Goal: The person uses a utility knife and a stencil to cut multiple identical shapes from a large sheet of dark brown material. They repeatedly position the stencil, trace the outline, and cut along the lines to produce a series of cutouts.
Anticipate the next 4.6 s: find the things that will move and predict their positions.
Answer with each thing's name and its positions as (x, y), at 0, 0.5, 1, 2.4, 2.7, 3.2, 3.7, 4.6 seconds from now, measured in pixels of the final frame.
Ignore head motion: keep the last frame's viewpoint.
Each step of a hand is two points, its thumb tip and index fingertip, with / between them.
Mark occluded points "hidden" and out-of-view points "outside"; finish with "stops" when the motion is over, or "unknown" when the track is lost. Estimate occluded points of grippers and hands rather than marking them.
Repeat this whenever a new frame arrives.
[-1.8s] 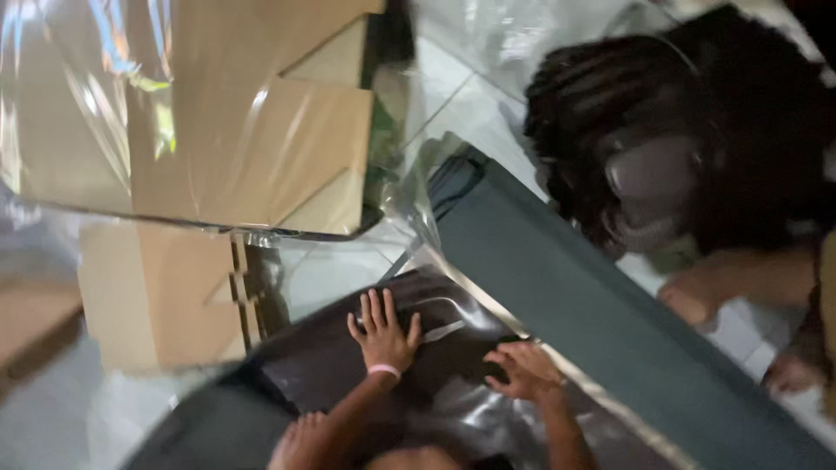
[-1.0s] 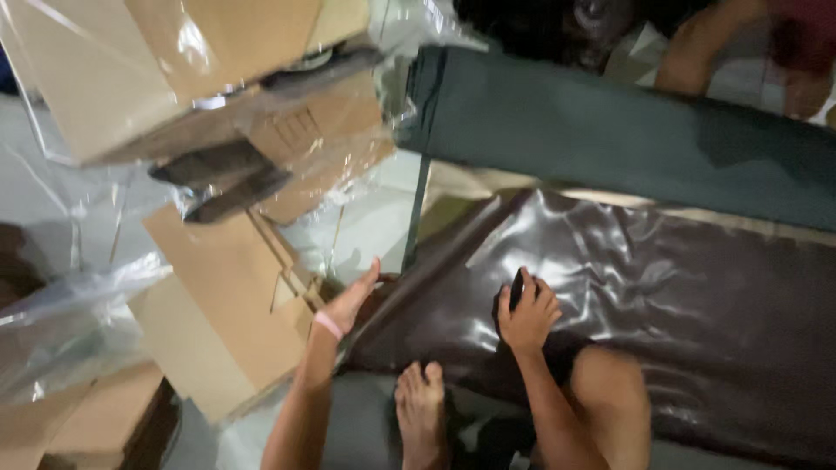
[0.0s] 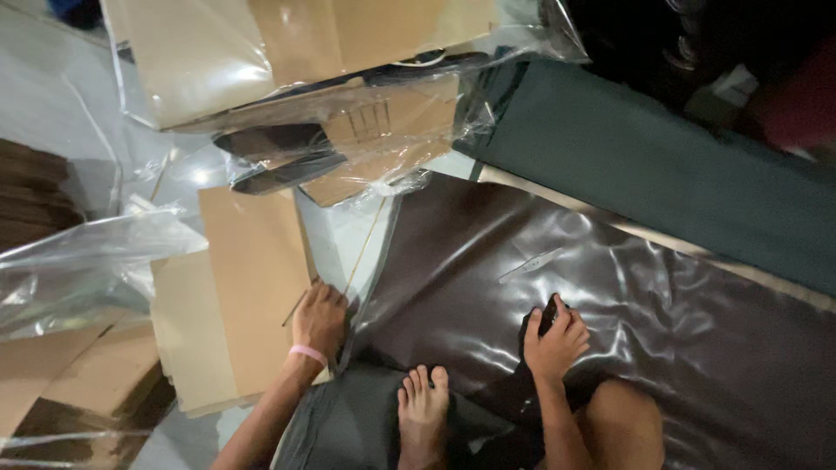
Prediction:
small gray stencil: (530, 265) (530, 265) (532, 267) (486, 290) (484, 295) (470, 282) (472, 286) (432, 207)
large dark brown glossy sheet: (614, 326) (614, 326) (614, 326) (614, 326) (614, 326) (598, 316) (604, 305) (571, 304)
stack of flat tan cardboard blanks: (238, 300) (237, 294) (237, 294) (222, 233) stops
plastic-wrapped cardboard bundle: (366, 141) (366, 141) (344, 112) (305, 98) stops
left hand: (339, 310)/(341, 300) (328, 223)/(323, 207) (275, 105)/(260, 127) (264, 286)/(247, 311) (379, 278)/(347, 262) (391, 197)/(381, 188) (437, 151)/(420, 154) (403, 217)/(409, 180)
right hand: (536, 309)/(560, 293) (536, 309)/(561, 295) (510, 286)/(547, 266) (469, 318)/(501, 283) (469, 324)/(500, 290) (458, 311)/(479, 280) (482, 269)/(478, 255) (425, 231)/(441, 198)

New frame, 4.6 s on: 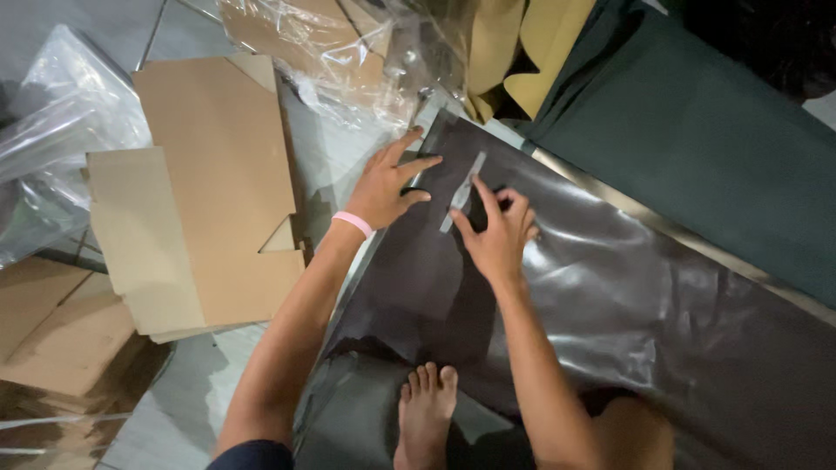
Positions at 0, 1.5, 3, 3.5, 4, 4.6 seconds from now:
small gray stencil: (462, 193) (446, 168) (446, 178) (446, 170) stops
thin marking pen: hidden (524, 214) hidden hidden (428, 202) (461, 178)
left hand: (426, 202)/(440, 158) (422, 209)/(448, 157) (437, 199)/(466, 178) (439, 172)/(460, 153) (426, 187)/(457, 139) (427, 196)/(455, 143)
right hand: (450, 219)/(474, 181) (439, 204)/(461, 155) (471, 159)/(458, 147) (513, 153)/(503, 132) (452, 237)/(432, 223) (480, 190)/(471, 178)

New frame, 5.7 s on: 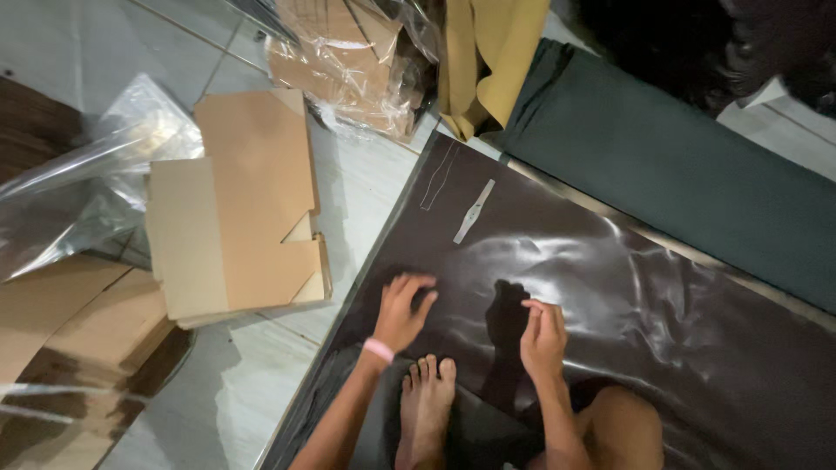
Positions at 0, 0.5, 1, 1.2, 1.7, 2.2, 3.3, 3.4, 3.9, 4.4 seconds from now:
small gray stencil: (473, 211) (473, 211) (473, 211) (473, 211) (473, 211) hidden (455, 200) (457, 198) (457, 196) hidden
left hand: (434, 297)/(432, 283) outside/(489, 456) (485, 327)/(484, 321) (461, 316)/(463, 308) (436, 189)/(441, 172) (436, 199)/(429, 180) (442, 217)/(431, 182) (443, 218)/(434, 185) (442, 213)/(438, 191) (467, 218)/(472, 202)
right hand: (535, 304)/(528, 298) (535, 338)/(538, 326) (523, 333)/(533, 315) (523, 301)/(541, 283) (470, 252)/(498, 217) (448, 219)/(472, 195) (449, 215)/(469, 193) (450, 215)/(469, 194) (450, 214)/(469, 193) (526, 176)/(525, 171)

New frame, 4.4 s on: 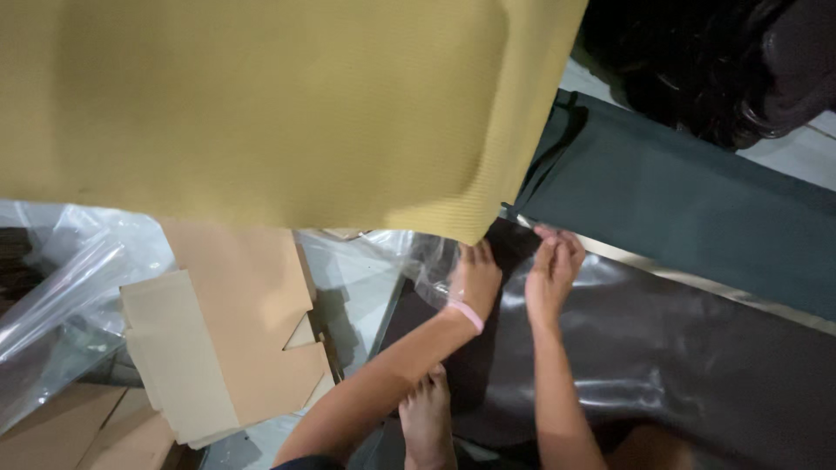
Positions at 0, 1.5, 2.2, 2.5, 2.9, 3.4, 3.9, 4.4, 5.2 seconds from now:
left hand: (472, 272)/(474, 252) (462, 253)/(467, 231) (443, 252)/(453, 225) (444, 258)/(452, 226) (441, 250)/(456, 222) (464, 288)/(486, 232) (466, 286)/(490, 233) (466, 286)/(492, 233) (470, 281)/(493, 245)
right hand: (534, 240)/(531, 230) (511, 233)/(507, 220) (484, 308)/(476, 297) (490, 277)/(482, 266) (489, 265)/(483, 254) (560, 275)/(548, 265) (559, 273)/(546, 264) (558, 273)/(545, 264) (493, 278)/(481, 273)

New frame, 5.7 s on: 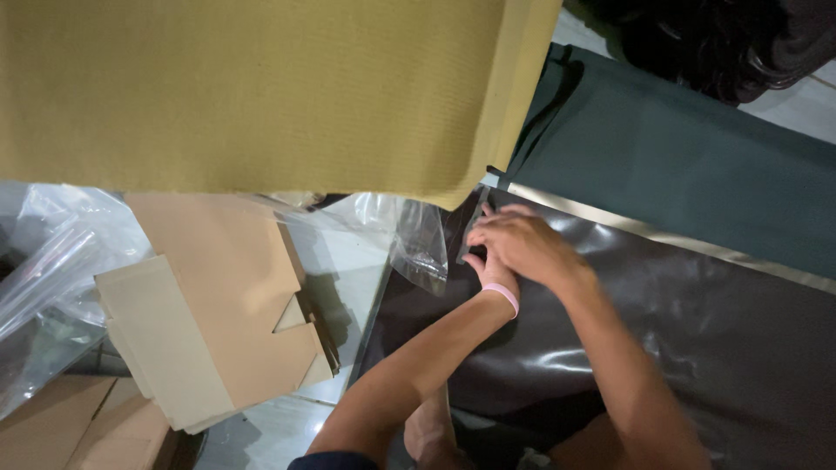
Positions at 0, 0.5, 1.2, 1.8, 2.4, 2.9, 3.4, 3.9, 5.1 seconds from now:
small gray stencil: (473, 225) (482, 197) (472, 226) (473, 227) (491, 234) (492, 236) (490, 237) (496, 225) (500, 209)
thin marking pen: hidden (501, 192) (480, 268) (501, 232) (535, 234) (532, 237) (532, 237) (537, 226) (525, 197)
left hand: (463, 256)/(483, 226) (467, 234)/(479, 208) (463, 255)/(475, 205) (461, 254)/(478, 204) (478, 265)/(498, 216) (477, 266)/(499, 214) (476, 266)/(496, 219) (485, 246)/(500, 217) (494, 242)/(502, 224)
right hand: (486, 245)/(474, 239) (517, 211)/(508, 197) (495, 284)/(486, 273) (519, 243)/(509, 234) (575, 259)/(562, 248) (573, 257)/(560, 248) (572, 257)/(558, 248) (578, 245)/(563, 237) (544, 214)/(536, 201)

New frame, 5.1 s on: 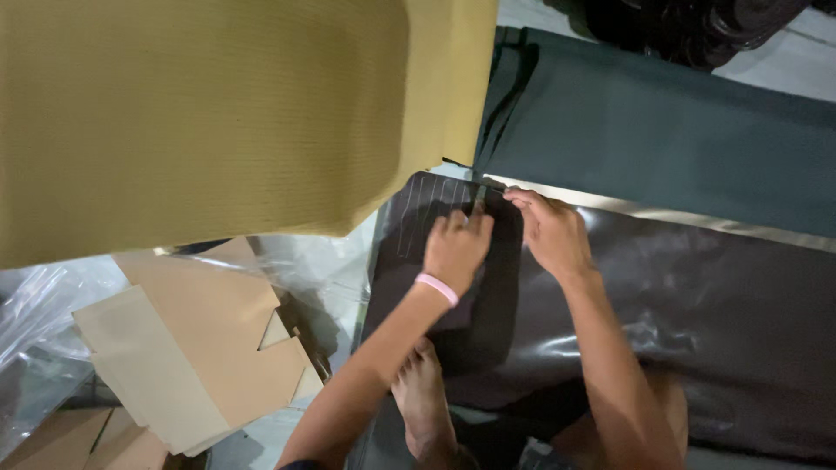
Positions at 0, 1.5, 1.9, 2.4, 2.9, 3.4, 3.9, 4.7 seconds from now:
small gray stencil: (478, 202) (486, 236) (490, 234) (491, 234) (492, 223) (490, 229) stops
thin marking pen: (499, 189) (517, 239) (520, 243) (525, 246) (515, 259) (504, 272) (494, 285) (505, 244)
left hand: (475, 236)/(481, 218) (475, 267)/(491, 212) (478, 267)/(496, 215) (478, 265)/(494, 213) (520, 264)/(512, 239) (502, 249)/(514, 221) (481, 259)/(497, 217) (481, 262)/(495, 213)
right hand: (520, 205)/(510, 192) (536, 248)/(526, 240) (543, 252)/(533, 243) (547, 254)/(539, 245) (493, 267)/(484, 260) (536, 199)/(523, 191) (511, 296)/(501, 281) (523, 257)/(516, 244)

